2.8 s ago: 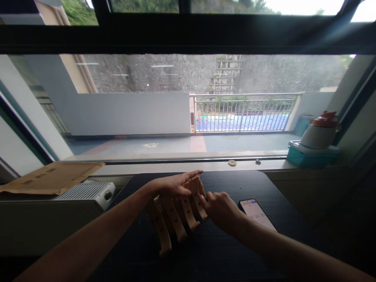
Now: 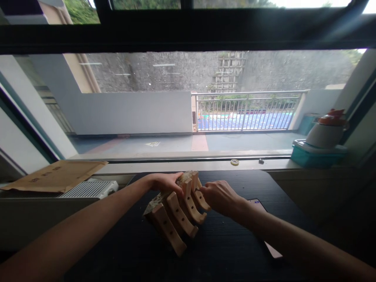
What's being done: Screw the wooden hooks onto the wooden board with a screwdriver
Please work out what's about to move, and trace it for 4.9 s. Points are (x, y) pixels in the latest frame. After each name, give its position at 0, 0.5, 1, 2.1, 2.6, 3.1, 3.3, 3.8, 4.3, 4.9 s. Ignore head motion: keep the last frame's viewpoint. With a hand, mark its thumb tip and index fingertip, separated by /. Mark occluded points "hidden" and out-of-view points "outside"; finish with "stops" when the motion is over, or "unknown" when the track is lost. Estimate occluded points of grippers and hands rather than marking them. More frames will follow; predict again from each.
wooden board with hooks: hidden (178, 221) (176, 215) (170, 216) (162, 207) stops
black-handled screwdriver: (201, 190) (209, 207) (204, 202) (199, 197) (190, 195) (184, 195) (184, 193) (187, 190) (182, 190) (182, 190)
right hand: (206, 195)/(206, 198) (214, 214)/(212, 218) (207, 206)/(207, 212) (205, 200)/(200, 201) (195, 201)/(191, 200) (190, 201)/(187, 202) (189, 200)/(185, 201) (187, 192)/(186, 191) (187, 195)/(185, 199) (187, 197)/(183, 198)

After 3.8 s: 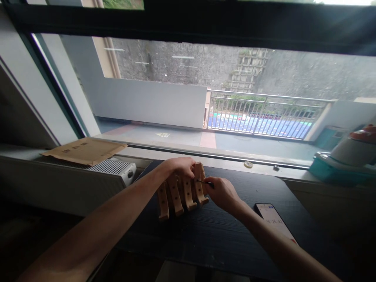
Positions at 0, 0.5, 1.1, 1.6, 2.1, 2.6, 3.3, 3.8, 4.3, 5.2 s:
wooden board with hooks: (181, 190) (181, 191) (181, 192) (181, 191) (180, 190) (189, 194) (197, 197) stops
black-handled screwdriver: (206, 182) (202, 181) (202, 181) (205, 180) (202, 181) (213, 181) (220, 186) (220, 186) (227, 187) (222, 189)
left hand: (192, 179)/(197, 178) (193, 179)/(195, 178) (193, 180)/(195, 178) (193, 179)/(197, 176) (192, 179)/(200, 171) (202, 184)/(207, 179) (210, 183)/(213, 177) stops
right hand: (207, 184)/(204, 183) (207, 186)/(204, 190) (207, 188)/(202, 188) (205, 181)/(201, 182) (207, 185)/(204, 189) (213, 183)/(211, 184) (222, 186)/(221, 192) (227, 190)/(222, 191) (235, 188)/(227, 186) (230, 194)/(224, 195)

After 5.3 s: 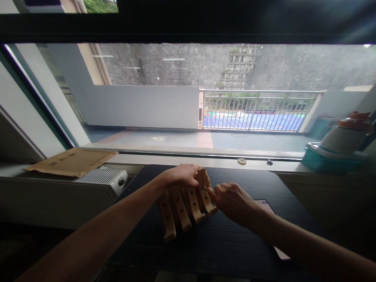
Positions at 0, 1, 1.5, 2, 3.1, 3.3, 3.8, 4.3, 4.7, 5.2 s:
left hand: (198, 186)/(202, 179) (197, 186)/(206, 172) (198, 187)/(207, 167) (197, 185)/(202, 174) (200, 187)/(206, 177) (199, 186)/(206, 176) (199, 187)/(207, 165) (199, 188)/(207, 173) (197, 187)/(205, 175) (198, 189)/(208, 163)
right hand: (217, 196)/(213, 198) (214, 194)/(210, 193) (213, 196)/(211, 200) (209, 187)/(208, 191) (218, 199)/(214, 201) (219, 200)/(213, 200) (223, 202)/(216, 200) (221, 201)/(216, 202) (216, 195)/(211, 199) (215, 199)/(209, 200)

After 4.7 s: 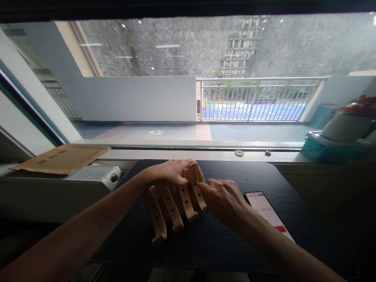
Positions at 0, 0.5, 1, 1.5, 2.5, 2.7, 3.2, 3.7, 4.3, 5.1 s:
black-handled screwdriver: (199, 185) (201, 188) (206, 186) (201, 186) (209, 187) (205, 188) (207, 184) (203, 184) (203, 184) (206, 182)
left hand: (188, 183)/(198, 169) (188, 185)/(201, 157) (187, 184)/(199, 163) stops
right hand: (208, 191)/(204, 195) (207, 195)/(201, 196) (204, 186)/(201, 185) (207, 194)/(201, 196) (207, 188)/(204, 188) (207, 191)/(204, 188) (205, 186)/(204, 189) (213, 190)/(205, 187) (207, 184)/(209, 190) (207, 183)/(208, 185)

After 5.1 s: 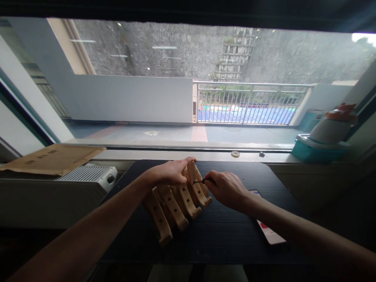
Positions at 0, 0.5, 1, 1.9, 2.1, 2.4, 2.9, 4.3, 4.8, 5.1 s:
black-handled screwdriver: (206, 180) (200, 181) (203, 181) (200, 182) (198, 181) (203, 182) (198, 181) (203, 184) (198, 182) (200, 183)

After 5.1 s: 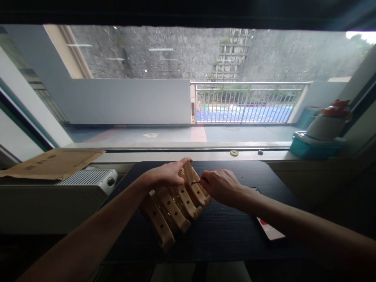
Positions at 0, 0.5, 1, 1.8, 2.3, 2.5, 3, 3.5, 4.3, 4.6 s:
wooden board with hooks: (175, 202) (174, 204) (175, 206) (177, 208) (177, 207) (175, 208) (180, 212) (180, 213) stops
black-handled screwdriver: (199, 182) (197, 183) (199, 183) (206, 186) (209, 185) (209, 189) (219, 209) (217, 209) (211, 198) (209, 194)
right hand: (202, 180)/(206, 185) (204, 182)/(203, 187) (204, 185)/(204, 184) (209, 188)/(207, 185) (209, 188)/(213, 195) (215, 190)/(217, 204) (214, 218)/(212, 204) (214, 216)/(210, 208) (225, 202)/(217, 203) (226, 200)/(218, 204)

